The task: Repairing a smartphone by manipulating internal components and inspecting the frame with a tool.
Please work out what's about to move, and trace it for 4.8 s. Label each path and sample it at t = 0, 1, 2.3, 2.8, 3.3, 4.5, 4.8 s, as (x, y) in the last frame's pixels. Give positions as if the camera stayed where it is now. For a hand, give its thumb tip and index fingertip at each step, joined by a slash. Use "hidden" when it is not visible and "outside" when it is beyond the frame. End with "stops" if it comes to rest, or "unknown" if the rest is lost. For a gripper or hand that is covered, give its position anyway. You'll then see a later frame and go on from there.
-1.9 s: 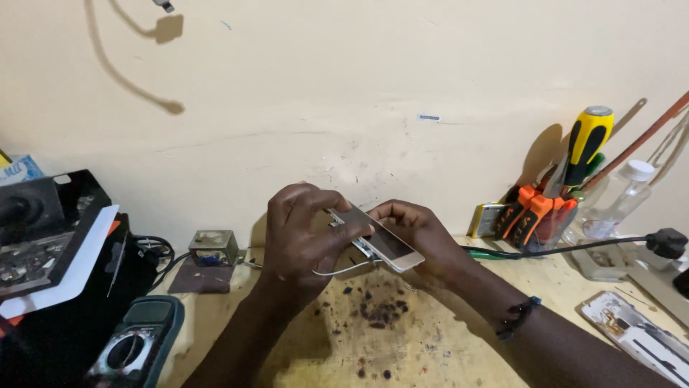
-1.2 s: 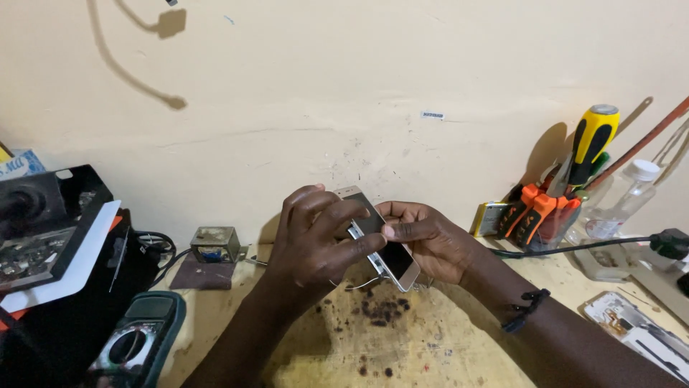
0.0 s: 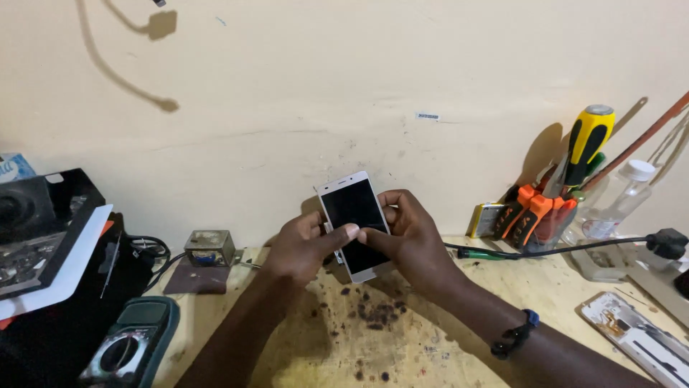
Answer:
gold smartphone: (356, 225) (346, 220) (332, 237) (331, 241) (334, 242) (298, 223) (311, 233)
thin metal tweezers: (253, 266) (253, 266) (253, 266) (253, 266) (253, 266) (306, 284) (333, 259)
left hand: (363, 233)/(352, 221) (352, 218)/(342, 227) (333, 251)/(339, 195) (323, 177)/(330, 203) (325, 176)/(327, 192) (294, 178)/(306, 182) (308, 179)/(312, 193)
right hand: (357, 234)/(369, 205) (371, 229)/(372, 186) (342, 256)/(338, 217) (377, 219)/(374, 213) (431, 229)/(436, 231) (338, 288)/(350, 280) (371, 260)/(366, 248)

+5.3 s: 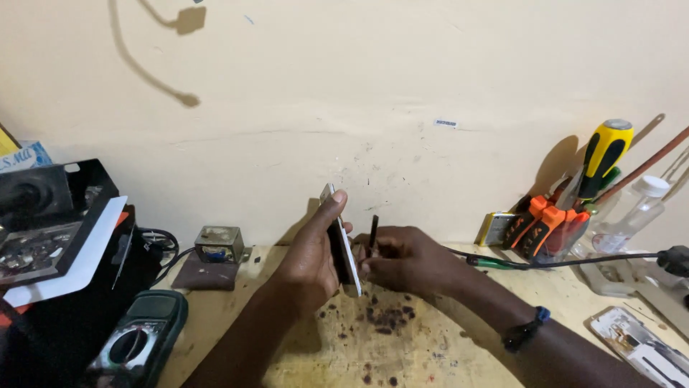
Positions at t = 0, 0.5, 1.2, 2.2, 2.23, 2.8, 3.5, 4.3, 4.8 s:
gold smartphone: (342, 241) (350, 249) (354, 252) stops
thin metal tweezers: (372, 237) (409, 210) (412, 217) stops
left hand: (346, 191)/(346, 208) (360, 191)/(365, 213) (352, 203)/(384, 217) (360, 201)/(382, 223) stops
right hand: (358, 270)/(355, 267) (377, 225)/(383, 211) (378, 227)/(385, 223) (374, 231)/(383, 219) stops

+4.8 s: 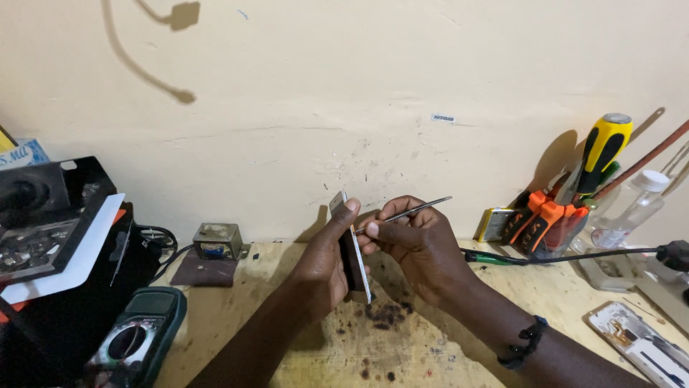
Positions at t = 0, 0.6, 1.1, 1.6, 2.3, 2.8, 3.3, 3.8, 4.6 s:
gold smartphone: (352, 248) (352, 248) (352, 248) (352, 248) (352, 248) (352, 247) (347, 243) stops
thin metal tweezers: (404, 213) (404, 214) (404, 214) (405, 214) (405, 213) (405, 214) (416, 202) (388, 217) (386, 217)
left hand: (358, 197)/(379, 218) (358, 196)/(378, 217) (358, 197)/(378, 219) (359, 197)/(379, 219) (359, 197)/(378, 219) (359, 197)/(377, 218) (364, 195)/(367, 208) (377, 202)/(339, 219) (339, 184)/(320, 217)
right hand: (369, 226)/(380, 217) (370, 225)/(381, 217) (368, 227)/(381, 218) (370, 226)/(380, 218) (370, 227)/(381, 219) (370, 226)/(381, 217) (385, 214)/(391, 210) (374, 241)/(358, 245) (365, 244)/(359, 237)

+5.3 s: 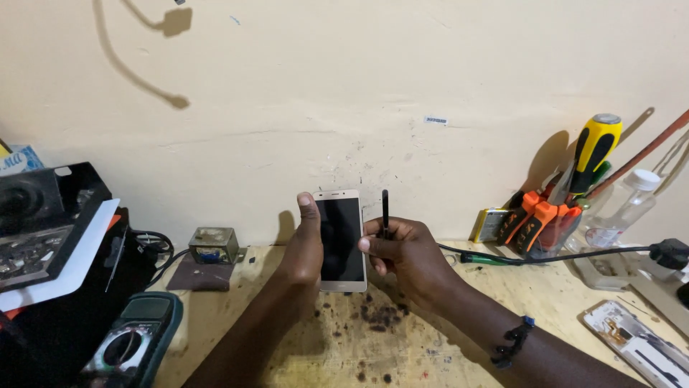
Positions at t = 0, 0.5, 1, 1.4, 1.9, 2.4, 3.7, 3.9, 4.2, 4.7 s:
thin metal tweezers: (385, 218) (385, 218) (385, 219) (385, 219) (386, 219) (385, 219) (392, 214) (390, 215) (390, 216) (408, 208)
left hand: (309, 179)/(320, 208) (311, 178)/(317, 206) (304, 181)/(319, 203) (320, 180)/(322, 197) (305, 186)/(316, 199) (346, 203)/(308, 221) (391, 269)/(382, 244) (388, 262)/(380, 241) (389, 239)/(380, 228) (380, 222)/(381, 224)
right hand: (361, 244)/(355, 237) (360, 245)/(354, 239) (360, 245)/(353, 241) (361, 245)/(354, 239) (361, 245)/(355, 239) (360, 246)/(354, 240) (371, 224)/(361, 230) (370, 223)/(361, 230) (370, 224)/(361, 231) (400, 184)/(375, 211)

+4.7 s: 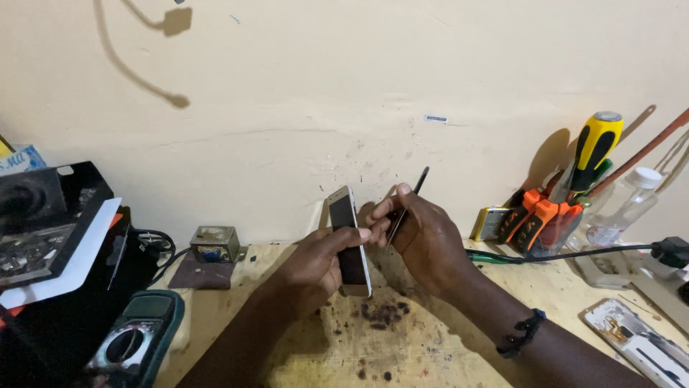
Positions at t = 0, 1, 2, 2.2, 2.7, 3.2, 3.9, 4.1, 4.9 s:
left hand: (379, 220)/(381, 223) (378, 243)/(377, 232) (382, 243)/(379, 234) (382, 247)/(380, 238) (390, 245)/(384, 230) (385, 248)/(380, 235) (388, 255)/(383, 237) stops
right hand: (399, 182)/(374, 209) (379, 220)/(386, 205) stops

